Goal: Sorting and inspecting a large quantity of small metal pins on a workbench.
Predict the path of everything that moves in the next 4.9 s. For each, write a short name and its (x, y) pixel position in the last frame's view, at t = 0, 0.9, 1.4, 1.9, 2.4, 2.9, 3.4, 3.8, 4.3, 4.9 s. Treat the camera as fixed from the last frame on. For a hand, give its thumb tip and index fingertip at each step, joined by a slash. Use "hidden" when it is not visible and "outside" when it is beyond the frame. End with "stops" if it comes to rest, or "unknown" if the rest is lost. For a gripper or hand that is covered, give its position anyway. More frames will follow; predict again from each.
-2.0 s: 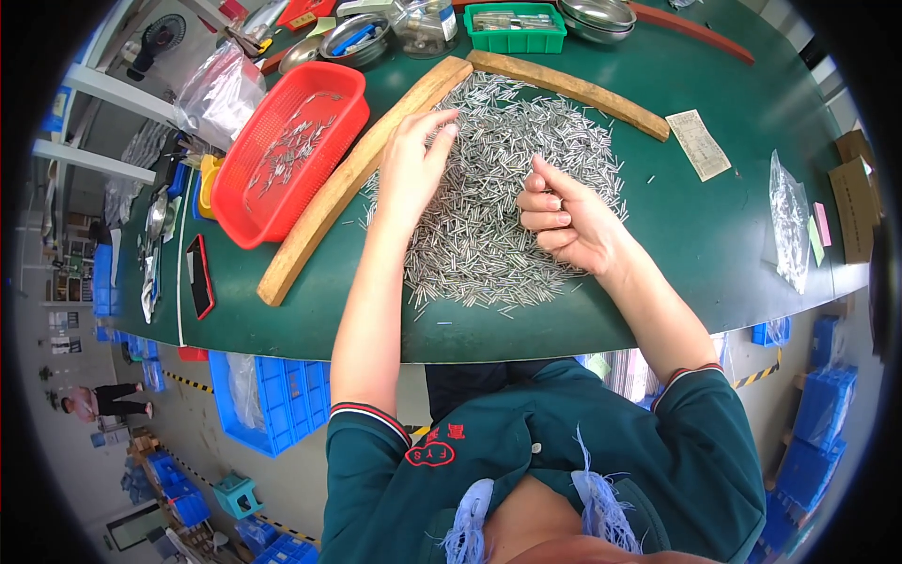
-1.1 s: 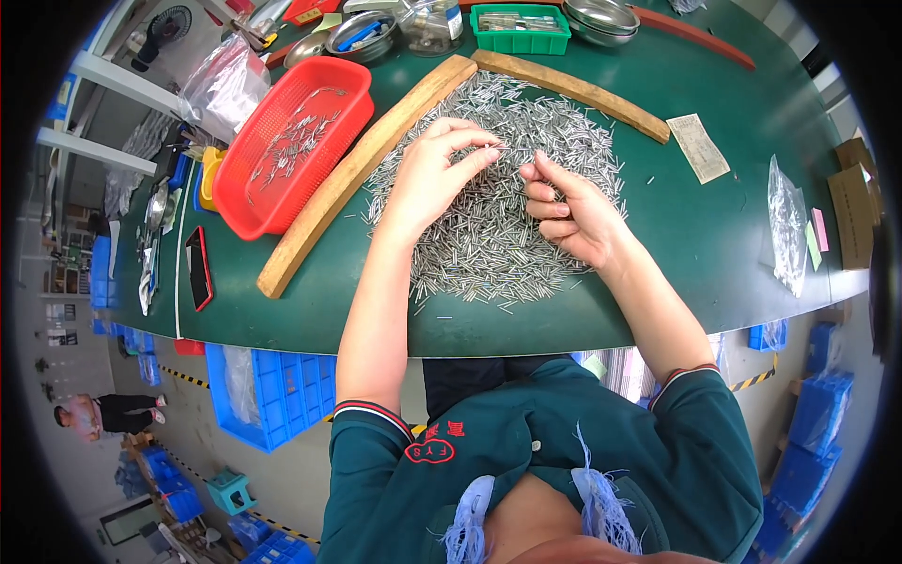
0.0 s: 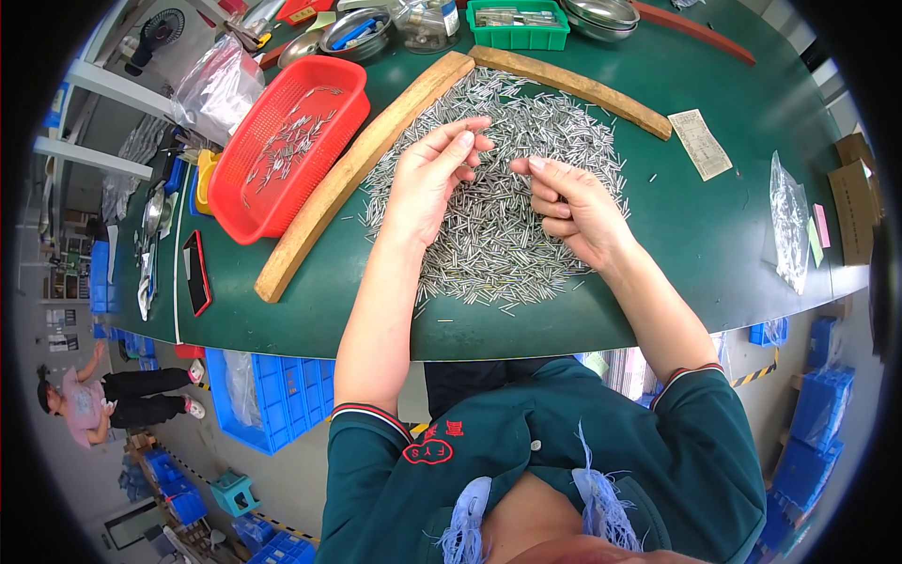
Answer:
pinch of small metal pins: (475, 138) (513, 155) (526, 162) (528, 165) (516, 160) hidden hidden hidden hidden hidden
pinch of small metal pins: hidden hidden hidden hidden hidden hidden hidden (484, 149) (472, 140) (472, 134)
left hand: (468, 133)/(485, 124) (508, 155)/(497, 112) (526, 172)/(533, 133) (527, 174)/(530, 127) (514, 165)/(522, 124) (473, 133)/(470, 103) (481, 174)/(464, 162) (490, 159)/(495, 146) (485, 146)/(496, 132) (471, 146)/(476, 117)
right hand: (534, 161)/(512, 172) (537, 159)/(517, 163) (538, 162)/(532, 175) (539, 164)/(537, 178) (537, 166)/(512, 176) (548, 155)/(529, 175) stops

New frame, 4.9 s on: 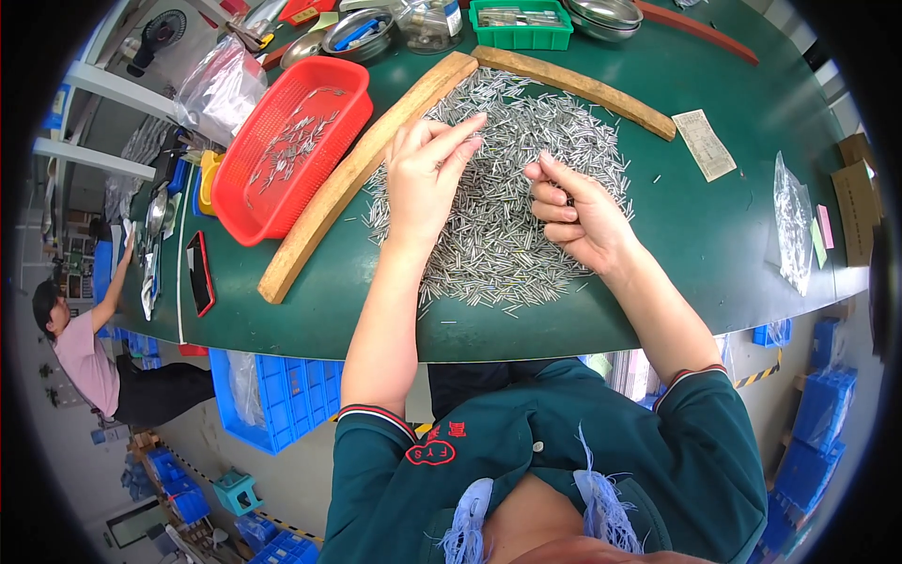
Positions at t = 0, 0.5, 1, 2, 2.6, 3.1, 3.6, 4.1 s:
pinch of small metal pins: (475, 135) (511, 158) (517, 161) hidden hidden hidden hidden hidden
pinch of small metal pins: hidden hidden hidden (493, 172) (504, 152) (506, 163) (536, 182) (530, 169)
left hand: (474, 148)/(479, 118) (513, 168)/(522, 136) (518, 174)/(532, 145) (505, 181)/(489, 169) (497, 157)/(502, 151) (496, 155)/(504, 150) (522, 185)/(533, 168) (524, 179)/(535, 137)

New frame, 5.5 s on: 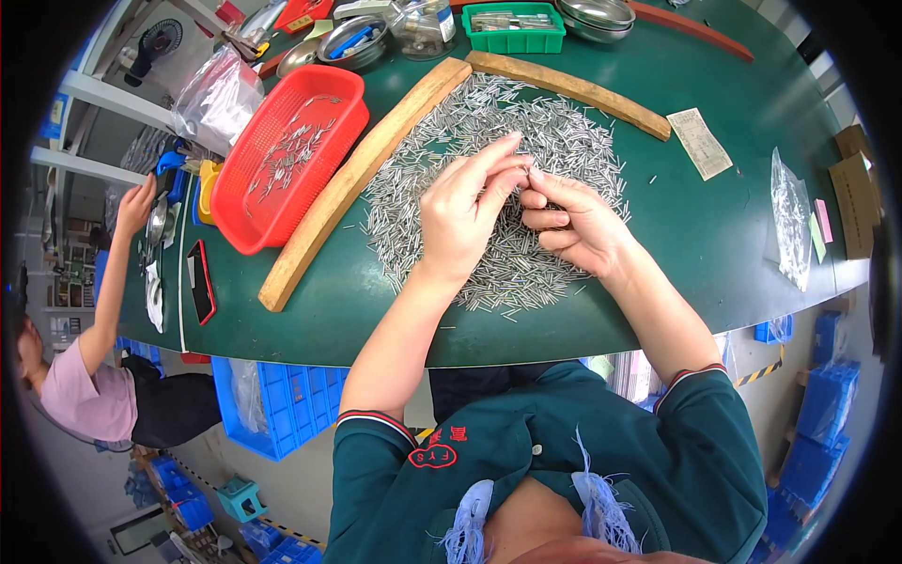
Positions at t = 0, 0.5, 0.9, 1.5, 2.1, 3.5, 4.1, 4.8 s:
handful of small metal pins: (552, 206) (552, 209) (552, 210) (553, 203) (565, 189) hidden (558, 207) (560, 211)
left hand: (512, 170)/(507, 136) (531, 186)/(529, 147) (529, 187)/(528, 145) (517, 177)/(513, 133) (492, 179)/(474, 171) (516, 181)/(528, 161) (524, 181)/(520, 168) (530, 186)/(524, 172)
right hand: (537, 170)/(522, 184) (537, 176)/(537, 199) (537, 175)/(535, 196) (540, 164)/(536, 187) (562, 146)/(560, 179) (533, 168)/(522, 179) (540, 167)/(536, 182) (539, 167)/(536, 191)

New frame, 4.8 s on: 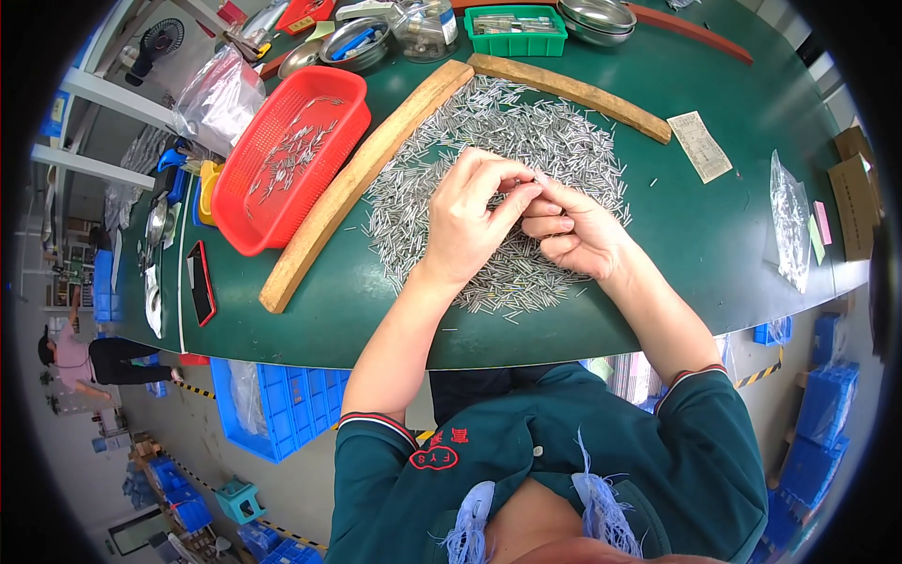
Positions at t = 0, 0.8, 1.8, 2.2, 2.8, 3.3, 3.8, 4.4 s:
pinch of small metal pins: hidden hidden (501, 157) (511, 159) (513, 162) (527, 172) hidden hidden
left hand: (531, 189)/(526, 175) (447, 158)/(437, 156) (499, 168)/(499, 154) (505, 167)/(509, 149) (507, 170)/(513, 149) (522, 183)/(518, 161) (493, 160)/(485, 132) (491, 187)/(473, 176)
right hand: (540, 170)/(537, 193) (577, 141)/(581, 171) (537, 170)/(510, 174) (535, 176)/(512, 167) (541, 171)/(515, 168) (543, 163)/(526, 188) (542, 169)/(535, 183) (555, 159)/(556, 186)

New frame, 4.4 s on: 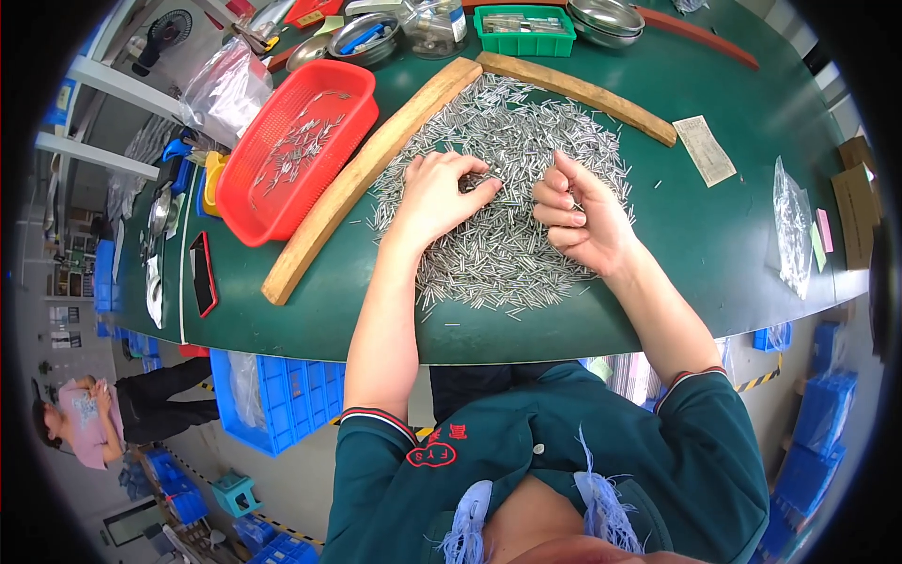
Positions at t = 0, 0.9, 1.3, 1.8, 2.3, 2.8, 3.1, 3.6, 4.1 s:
handful of small metal pins: (575, 200) (569, 210) (566, 208) (561, 207) (556, 205) (569, 198) (576, 195) (580, 203) (572, 192)
left hand: (496, 184)/(478, 173) (500, 164)/(505, 151) (527, 186)/(530, 168) (526, 187)/(528, 168) (536, 190)/(541, 170) (525, 186)/(524, 127) (516, 176)/(508, 123) (495, 179)/(485, 167) (494, 156)/(500, 152)
right hand: (561, 158)/(561, 185) (546, 165)/(519, 177) (540, 168)/(525, 181) (539, 169)/(529, 182) (554, 158)/(534, 186) (542, 170)/(529, 183) (563, 152)/(551, 169) (563, 156)/(559, 164) (562, 153)/(544, 171)

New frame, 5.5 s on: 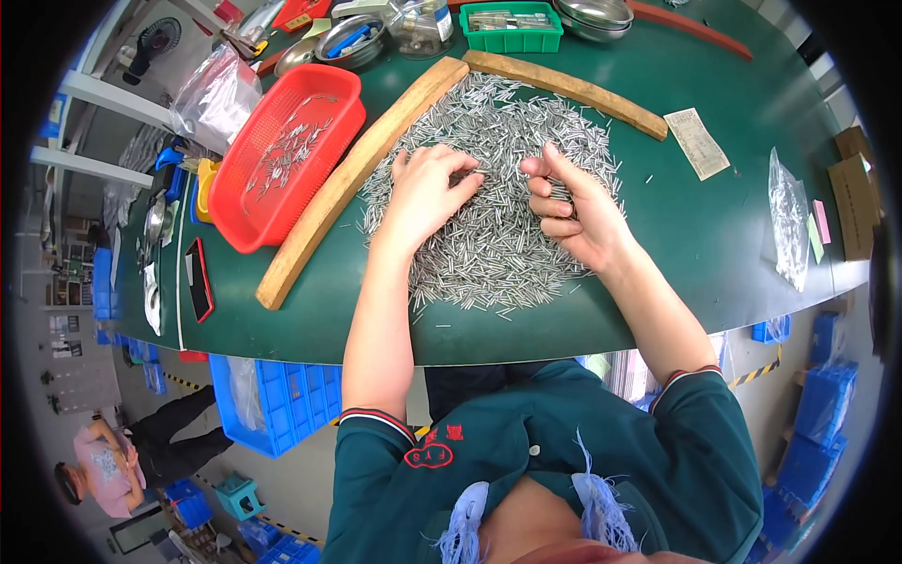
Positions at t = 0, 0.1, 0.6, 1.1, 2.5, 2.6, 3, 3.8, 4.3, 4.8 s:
pinch of small metal pins: hidden hidden (467, 149) (499, 160) (527, 167) (531, 167) (514, 158) (528, 166) (530, 165) (532, 159)
left hand: (482, 183)/(470, 171) (476, 177)/(473, 169) (464, 158)/(462, 150) (488, 165)/(492, 151) (511, 183)/(520, 162) (514, 184)/(526, 165) (509, 172)/(511, 145) (516, 172)/(526, 161) stops
right hand: (550, 149)/(520, 169) (548, 151)/(520, 173) (532, 164)/(509, 176) (528, 166)/(507, 177) (537, 165)/(528, 173) (539, 163)/(526, 171) (552, 162)/(539, 171) (539, 164)/(530, 176) (540, 164)/(533, 173) (544, 157)/(539, 195)

